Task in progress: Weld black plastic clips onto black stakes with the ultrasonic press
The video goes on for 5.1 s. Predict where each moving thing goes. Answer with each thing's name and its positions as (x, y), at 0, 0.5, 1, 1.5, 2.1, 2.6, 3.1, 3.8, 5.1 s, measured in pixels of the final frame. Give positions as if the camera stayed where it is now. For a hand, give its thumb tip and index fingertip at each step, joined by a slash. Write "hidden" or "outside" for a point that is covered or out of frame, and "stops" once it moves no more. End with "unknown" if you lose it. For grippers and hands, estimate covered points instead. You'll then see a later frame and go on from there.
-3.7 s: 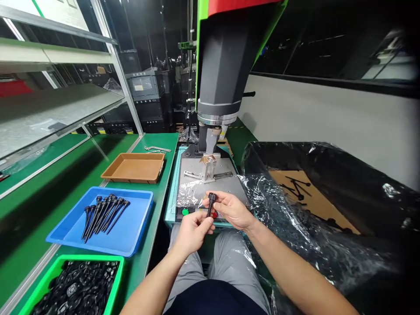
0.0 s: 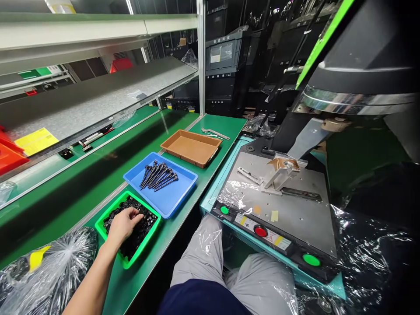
black plastic stake: hidden hidden (314, 304) (241, 251) (248, 248) (268, 255) (285, 227) (301, 163) (293, 159)
small black plastic clip: hidden (215, 244) (239, 243) (233, 240) (244, 239) (261, 229) (280, 225) hidden hidden
left hand: (142, 215)/(139, 217) (218, 251)/(213, 243) (241, 251)/(237, 238) (236, 248)/(233, 240) (240, 242)/(239, 240) (262, 237)/(259, 223) (284, 234)/(272, 215) (261, 242)/(260, 224) (248, 235)/(247, 232)

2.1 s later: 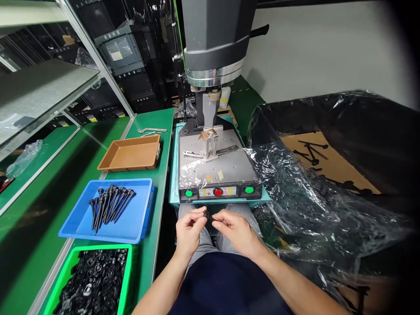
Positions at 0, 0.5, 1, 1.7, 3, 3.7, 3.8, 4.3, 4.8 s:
black plastic stake: (211, 219) (223, 214) (224, 186) (215, 133) (211, 132) stops
small black plastic clip: (206, 214) (212, 197) (222, 186) hidden hidden hidden hidden hidden hidden
clear plastic film sheet: (195, 179) (195, 179) (195, 179) (195, 179) (195, 179) (195, 179) (199, 181) (213, 164) (219, 147)
left hand: (204, 218)/(204, 217) (215, 204)/(210, 194) (226, 191)/(215, 181) (219, 206)/(213, 193) (210, 206)/(210, 204) (180, 186)/(173, 185) (179, 184)/(177, 187) (171, 168)/(168, 161) (179, 136)/(176, 132)
right hand: (214, 222)/(212, 223) (217, 206)/(218, 207) (227, 189)/(222, 181) (215, 137)/(213, 132) (206, 134)/(205, 133) (232, 152)/(231, 144) (231, 151)/(231, 144) (244, 133)/(244, 136) (247, 113)/(247, 115)

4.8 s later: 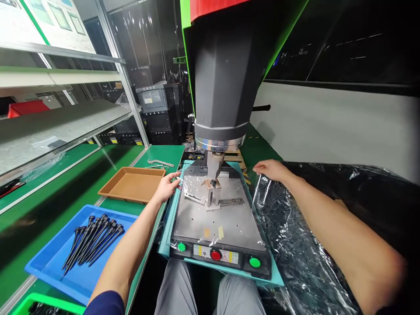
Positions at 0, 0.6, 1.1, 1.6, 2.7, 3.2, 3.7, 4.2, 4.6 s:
clear plastic film sheet: (220, 201) (221, 197) (219, 202) (216, 219) (222, 219) (223, 219) (220, 216) (217, 212) (217, 212)
left hand: (182, 180)/(181, 174) (195, 164)/(194, 159) (196, 163)/(196, 165) (183, 168)/(184, 171) (188, 172)/(188, 172) (219, 188)/(217, 180) (215, 188)/(209, 176) (177, 248)/(177, 249) (182, 245)/(180, 254)
right hand: (253, 169)/(253, 171) (260, 164)/(262, 166) (258, 165)/(261, 164) (256, 205)/(251, 206) (278, 307)/(269, 304) unknown

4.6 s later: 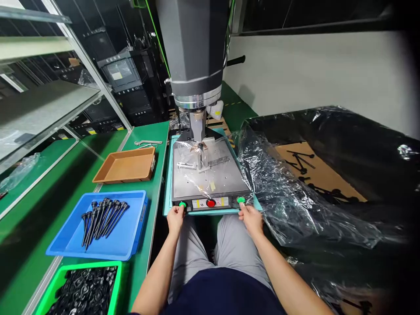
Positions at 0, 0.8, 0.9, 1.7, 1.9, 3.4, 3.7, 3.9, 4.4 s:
black plastic stake: (201, 148) (201, 148) (201, 148) (201, 148) (201, 148) (201, 148) (201, 148) (201, 147) (215, 153)
clear plastic film sheet: (207, 171) (207, 171) (207, 171) (210, 174) (211, 173) (185, 206) stops
left hand: (183, 204)/(183, 212) (188, 217)/(187, 228) (194, 220)/(192, 231) (199, 193)/(206, 195) (182, 178)/(186, 179) (178, 253)/(177, 254) unknown
right hand: (241, 202)/(241, 211) (222, 229)/(225, 235) (218, 228)/(219, 230) (229, 208)/(229, 208) (233, 216)/(233, 211) (225, 251)/(225, 256) (208, 153)/(207, 150) (200, 148)/(200, 145) (209, 154)/(209, 149)

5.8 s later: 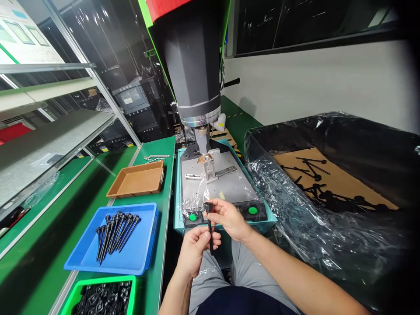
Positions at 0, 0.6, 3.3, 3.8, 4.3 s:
black plastic stake: (210, 229) (201, 220) hidden hidden hidden
small black plastic clip: hidden hidden (175, 253) (234, 244) (220, 230)
left hand: (211, 231)/(215, 231) (207, 233)/(207, 234) (172, 255)/(176, 248) (238, 247)/(239, 241) (221, 233)/(224, 225)
right hand: (207, 216)/(206, 205) (193, 218)/(193, 208) unknown

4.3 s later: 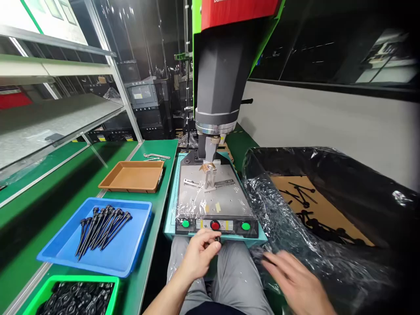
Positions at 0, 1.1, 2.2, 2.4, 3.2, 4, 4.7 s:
black plastic stake: (262, 256) (218, 244) (217, 223) (218, 223) (215, 167) (213, 169) (212, 168)
small black plastic clip: (217, 239) (207, 236) (212, 221) (216, 223) hidden hidden hidden
left hand: (219, 243)/(222, 235) (207, 239)/(206, 229) (219, 229)/(216, 229) (222, 230)/(216, 228) (199, 236)/(199, 236) (202, 246)/(203, 250) (201, 250)/(202, 253)
right hand: (258, 257)/(254, 254) (230, 251)/(220, 247) (228, 228)/(220, 228) (222, 224)/(216, 212) (215, 169)/(212, 164) (212, 169)/(211, 166) (211, 165)/(211, 167)

